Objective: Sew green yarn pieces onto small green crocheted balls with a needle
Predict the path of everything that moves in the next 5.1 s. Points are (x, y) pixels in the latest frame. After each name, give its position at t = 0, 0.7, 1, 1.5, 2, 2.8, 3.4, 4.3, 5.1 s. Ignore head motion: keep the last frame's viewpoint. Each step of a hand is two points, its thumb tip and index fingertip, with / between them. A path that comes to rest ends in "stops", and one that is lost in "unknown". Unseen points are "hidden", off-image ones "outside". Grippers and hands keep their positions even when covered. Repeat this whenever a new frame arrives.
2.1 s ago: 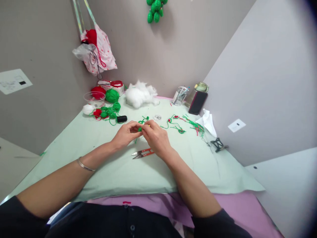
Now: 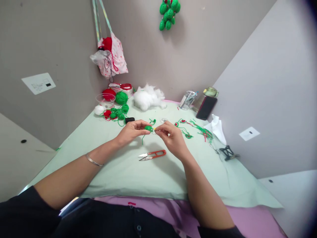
red-handled thread snips: (153, 155) (153, 155) (153, 155) (153, 155) (153, 155) (151, 156) (159, 137) (164, 149) (161, 155)
small green crocheted ball with short tail: (149, 128) (149, 130) (150, 128) (147, 133) (147, 137) (143, 133) (145, 131) (144, 134) (138, 125)
metal sewing needle: (154, 130) (153, 132) (153, 130) (158, 126) (163, 123) hidden hidden hidden hidden
left hand: (151, 132)/(151, 127) (153, 135)/(152, 128) (152, 132)/(151, 125) (153, 135)/(153, 132) (152, 136)/(152, 133) (146, 131)/(151, 131) (147, 137)/(152, 127) (146, 141)/(153, 128) (138, 120)/(140, 117)
right hand: (158, 132)/(155, 133) (154, 132)/(154, 134) (154, 131)/(155, 133) (151, 133)/(150, 136) (169, 119)/(170, 125) (157, 156)/(153, 151) (162, 136)/(161, 144) (158, 141)/(157, 147) (163, 127)/(161, 129)

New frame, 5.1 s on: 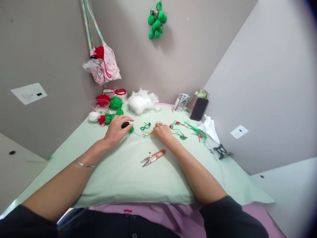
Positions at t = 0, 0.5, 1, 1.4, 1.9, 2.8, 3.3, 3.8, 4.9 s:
metal sewing needle: hidden hidden hidden hidden hidden hidden hidden (168, 123) (264, 124)
short green yarn scrap: hidden hidden hidden hidden hidden hidden hidden (168, 130) (209, 139)
left hand: (132, 124)/(134, 121) (128, 119)/(130, 114) (114, 104)/(115, 101) (112, 102)/(114, 100) (116, 107)/(117, 105) (135, 122)/(136, 121) (138, 126)/(139, 125) (159, 134)/(164, 118) (207, 147)/(204, 146)
right hand: (158, 130)/(156, 132) (146, 133)/(145, 128) (141, 116)/(142, 108) (190, 88)/(174, 86) (192, 100)/(173, 99) (166, 133)/(163, 136) (166, 125)/(164, 126) (171, 127)/(170, 130) (272, 131)/(268, 132)

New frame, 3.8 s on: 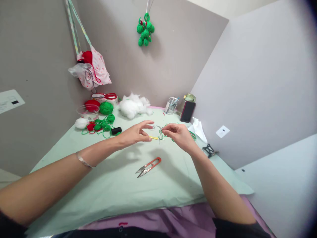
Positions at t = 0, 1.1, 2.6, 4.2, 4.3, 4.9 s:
white fiber stuffing: (133, 106) (133, 106) (147, 86) (137, 101) (132, 105) (132, 105)
metal sewing needle: (160, 128) (241, 126) hidden hidden hidden hidden
short green yarn scrap: (161, 135) (198, 140) hidden hidden hidden hidden
left hand: (152, 140)/(156, 123) (197, 148)/(194, 147) (122, 124)/(122, 129) (128, 130)/(128, 134) (128, 131)/(128, 134) (135, 136)/(135, 138)
right hand: (163, 132)/(163, 134) (247, 132)/(244, 133) (155, 84)/(156, 85) (146, 100)/(149, 96) (147, 102)/(150, 97) (159, 132)/(157, 132)

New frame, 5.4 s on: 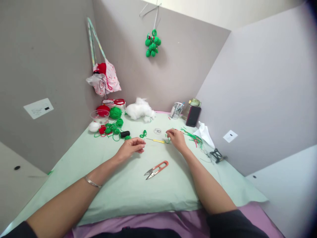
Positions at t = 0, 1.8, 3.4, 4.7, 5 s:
long green yarn strand: hidden hidden hidden (125, 111) (134, 110)
right hand: (168, 133)/(165, 133) (155, 149)/(153, 151) (151, 144)/(150, 146) (151, 146)/(149, 147) (153, 140)/(152, 142)

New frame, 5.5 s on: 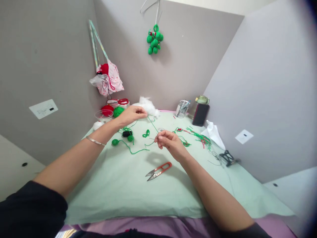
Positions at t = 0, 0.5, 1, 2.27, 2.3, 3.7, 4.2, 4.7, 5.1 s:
long green yarn strand: (153, 124) (140, 129) (152, 138) (153, 141) (153, 141) (153, 140) (152, 140) (152, 141) (152, 143)
right hand: (159, 138)/(158, 139) (161, 135)/(160, 137) (158, 140)/(157, 142) (154, 140)/(152, 142) (155, 140)/(152, 142) (157, 140)/(155, 141) (155, 142)/(152, 143) stops

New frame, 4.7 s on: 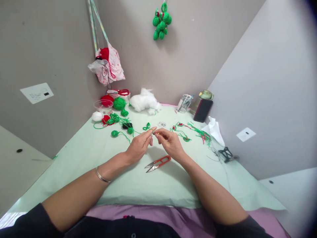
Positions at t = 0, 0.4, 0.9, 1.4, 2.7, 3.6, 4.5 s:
red-handled thread snips: (158, 163) (158, 163) (158, 163) (158, 163) (158, 163) (158, 163) (134, 123)
metal sewing needle: (154, 134) (153, 134) (152, 134) (153, 134) (150, 132) hidden (125, 87)
long green yarn strand: (153, 134) (153, 136) (150, 132) (152, 134) (152, 129) (144, 128) (124, 102)
left hand: (151, 137)/(156, 128) (152, 137)/(157, 129) (152, 137)/(156, 129) (152, 138)/(156, 131) (149, 134)/(147, 136) (144, 126)/(146, 127) (122, 86)/(123, 89)
right hand: (157, 135)/(153, 135) (156, 135)/(153, 136) (155, 135)/(152, 135) (155, 135)/(152, 136) (155, 136)/(152, 137) (156, 156)/(153, 147) (134, 122)/(134, 124)

